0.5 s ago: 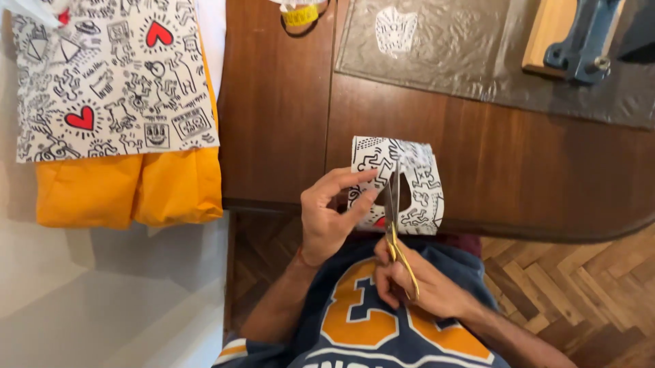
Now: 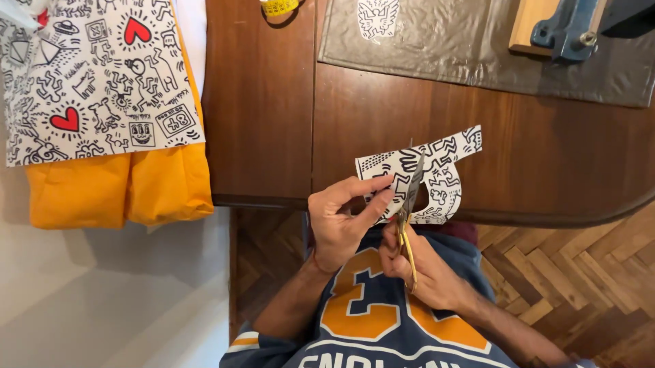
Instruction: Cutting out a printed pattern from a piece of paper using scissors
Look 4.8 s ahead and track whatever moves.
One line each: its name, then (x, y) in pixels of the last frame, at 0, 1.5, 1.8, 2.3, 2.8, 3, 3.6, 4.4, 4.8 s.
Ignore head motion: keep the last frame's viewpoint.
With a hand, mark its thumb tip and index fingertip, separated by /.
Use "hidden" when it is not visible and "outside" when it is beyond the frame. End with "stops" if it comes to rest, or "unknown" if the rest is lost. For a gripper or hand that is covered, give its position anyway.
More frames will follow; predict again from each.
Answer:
gold-handled scissors: (403, 219) (413, 220) (418, 224) (417, 214) (416, 216) (415, 216) (414, 218) (410, 215) (408, 215)
doodle-printed paper piece: (411, 184) (386, 174) (380, 175) (381, 174) (373, 175) (367, 177) (373, 181) stops
left hand: (390, 194)/(390, 180) (373, 168)/(380, 155) (374, 170)/(370, 142) (378, 170)/(388, 173) (380, 160)/(376, 172) (377, 158)/(351, 176) (383, 159)/(364, 173) (391, 162)/(376, 176) (396, 161)/(362, 179)
right hand: (397, 260)/(395, 255) (407, 266)/(414, 259) (411, 268)/(418, 260) (411, 263)/(420, 255) (413, 262)/(422, 253) (410, 263)/(415, 255) (405, 258)/(404, 254) (400, 255)/(393, 247) (400, 256)/(395, 250)

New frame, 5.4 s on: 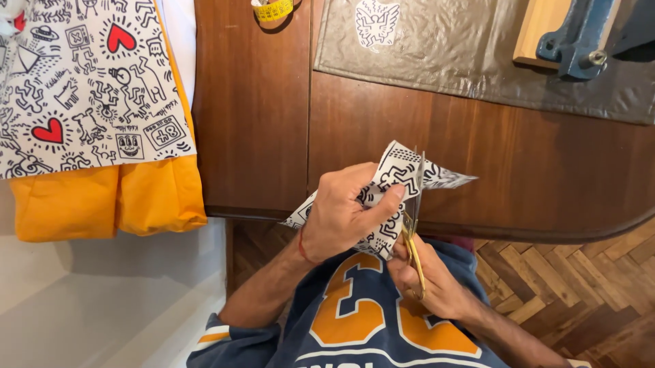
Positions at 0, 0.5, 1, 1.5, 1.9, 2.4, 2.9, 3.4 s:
gold-handled scissors: (410, 227) (414, 230) (417, 230) (419, 235) (422, 243) (420, 244) (419, 244) (426, 238)
doodle-printed paper piece: (381, 202) (378, 206) (368, 209) (349, 209) (312, 204) (289, 164) (291, 165) (302, 178)
left hand: (400, 187)/(374, 202) (393, 181)/(366, 200) (395, 191)/(358, 200) (390, 193)/(351, 200) (384, 196)/(342, 188) (366, 197)/(344, 171) (371, 204)/(350, 167) (405, 191)/(358, 162)
right hand: (404, 273)/(388, 259) (403, 275)/(394, 261) (415, 279)/(418, 266) (407, 271)/(423, 270) (424, 292)/(422, 278) (420, 294)/(428, 282) (420, 296)/(422, 280) (418, 287)/(428, 276)

